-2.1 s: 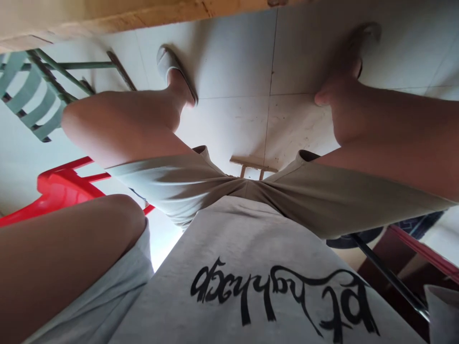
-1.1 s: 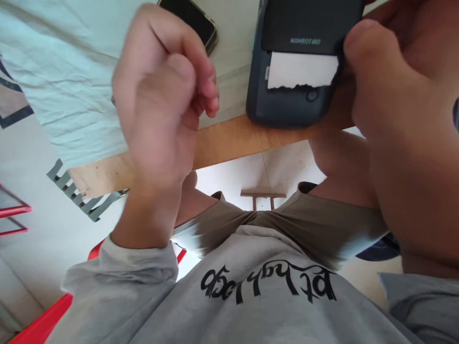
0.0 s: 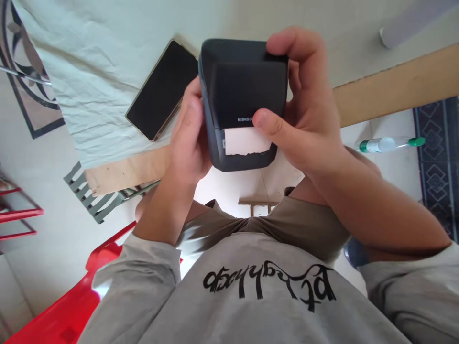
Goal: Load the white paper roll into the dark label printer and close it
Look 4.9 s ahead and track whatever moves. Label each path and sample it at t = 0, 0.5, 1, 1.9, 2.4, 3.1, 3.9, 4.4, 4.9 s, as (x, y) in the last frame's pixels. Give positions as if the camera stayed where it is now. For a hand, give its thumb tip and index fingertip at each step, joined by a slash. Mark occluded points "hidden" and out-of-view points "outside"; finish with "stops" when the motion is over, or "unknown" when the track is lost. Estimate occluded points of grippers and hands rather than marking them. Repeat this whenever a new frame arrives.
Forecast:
dark label printer: (242, 103) (226, 104) (223, 112) (219, 102) (236, 102) (218, 94) (226, 98) (224, 98) (223, 101)
white paper roll with wide black core: (246, 141) (223, 144) (214, 147) (222, 115) (235, 131) (274, 94) (318, 52) stops
left hand: (182, 93)/(210, 85) (180, 89)/(204, 66) (191, 109)/(182, 131) (198, 101)/(216, 99) (207, 106)/(225, 97) (182, 92)/(213, 101) (195, 100)/(216, 95) (194, 98)/(215, 92) (196, 102)/(216, 93)
right hand: (257, 119)/(262, 55) (230, 130)/(229, 67) (230, 150)/(223, 57) (242, 108)/(232, 97) (247, 143)/(236, 104) unknown

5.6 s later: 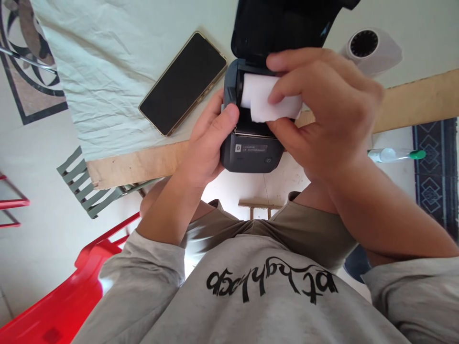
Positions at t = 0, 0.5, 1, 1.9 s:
dark label printer: (258, 100) (258, 98) (258, 110) (256, 110)
white paper roll with narrow core: (269, 96) (259, 122) (262, 151) (257, 147)
left hand: (235, 96)/(251, 86) (255, 140)/(239, 56) (249, 150)/(233, 62) (211, 90)/(243, 83)
right hand: (281, 109)/(270, 105) (269, 164)/(268, 135) (285, 119)/(292, 43) (265, 129)/(275, 53)

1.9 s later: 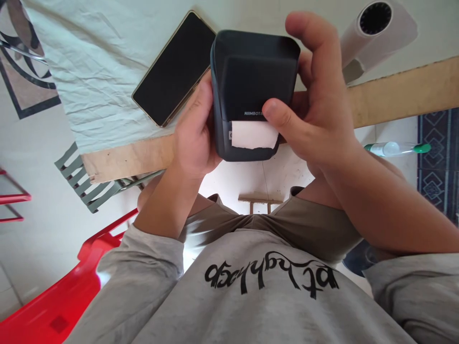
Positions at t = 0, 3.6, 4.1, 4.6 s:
dark label printer: (254, 96) (254, 96) (258, 90) (265, 106)
white paper roll with wide black core: (373, 36) (275, 81) (257, 111) (266, 144)
white paper roll with narrow core: (254, 135) (423, 37) (423, 37) hidden
left hand: (206, 74)/(240, 65) (230, 88)/(238, 66) (253, 128)/(243, 65) (248, 155)/(231, 57)
right hand: (264, 116)/(276, 29) (277, 97)/(269, 53) (271, 149)/(268, 126) (350, 34)/outside

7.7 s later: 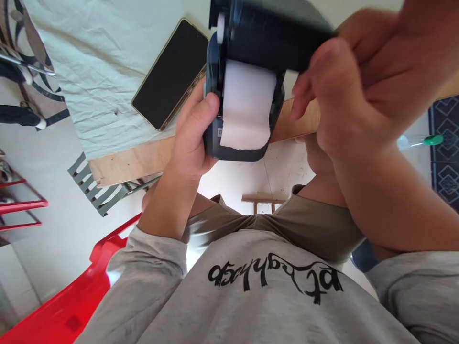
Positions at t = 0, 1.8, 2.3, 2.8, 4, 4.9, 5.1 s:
dark label printer: (247, 81) (241, 86) (242, 87) (237, 92) (245, 97) stops
white paper roll with wide black core: (248, 96) (342, 37) stops
white paper roll with narrow core: (405, 23) (405, 23) (405, 23) (269, 68) (255, 70) (251, 75) (258, 68)
left hand: (217, 85)/(236, 78) (214, 83)/(233, 84) (218, 80)/(237, 89) (216, 84)/(235, 87) (218, 86)/(234, 75) (219, 88)/(235, 88) (217, 91)/(234, 87)

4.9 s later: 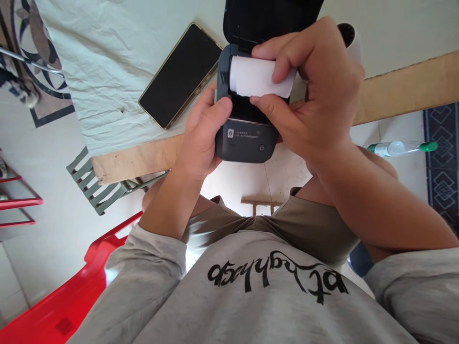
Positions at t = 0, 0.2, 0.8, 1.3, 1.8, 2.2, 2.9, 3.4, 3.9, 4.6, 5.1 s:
dark label printer: (252, 97) (252, 97) (252, 97) (250, 98) (252, 98) (252, 98) (253, 94) (255, 89) (259, 87) (250, 99) (250, 101)
white paper roll with narrow core: (261, 76) (268, 70) (271, 67) (263, 87) (259, 97) (274, 67) (260, 101) (249, 114) (254, 116) (246, 144) (246, 139)
left hand: (228, 88)/(243, 89) (227, 91)/(242, 89) (226, 94)/(240, 87) (222, 81)/(246, 90) (231, 96)/(243, 89) (228, 89)/(246, 76) (230, 91)/(247, 91) (244, 122)/(237, 62) (240, 130)/(226, 59) (231, 107)/(236, 88) (232, 97)/(237, 86)
right hand: (254, 102)/(263, 71) (260, 95)/(275, 76) (272, 90)/(283, 78) (264, 106)/(267, 90) (259, 118)/(261, 91) (263, 102)/(277, 73) (269, 109)/(272, 106) (263, 150)/(265, 125) unknown

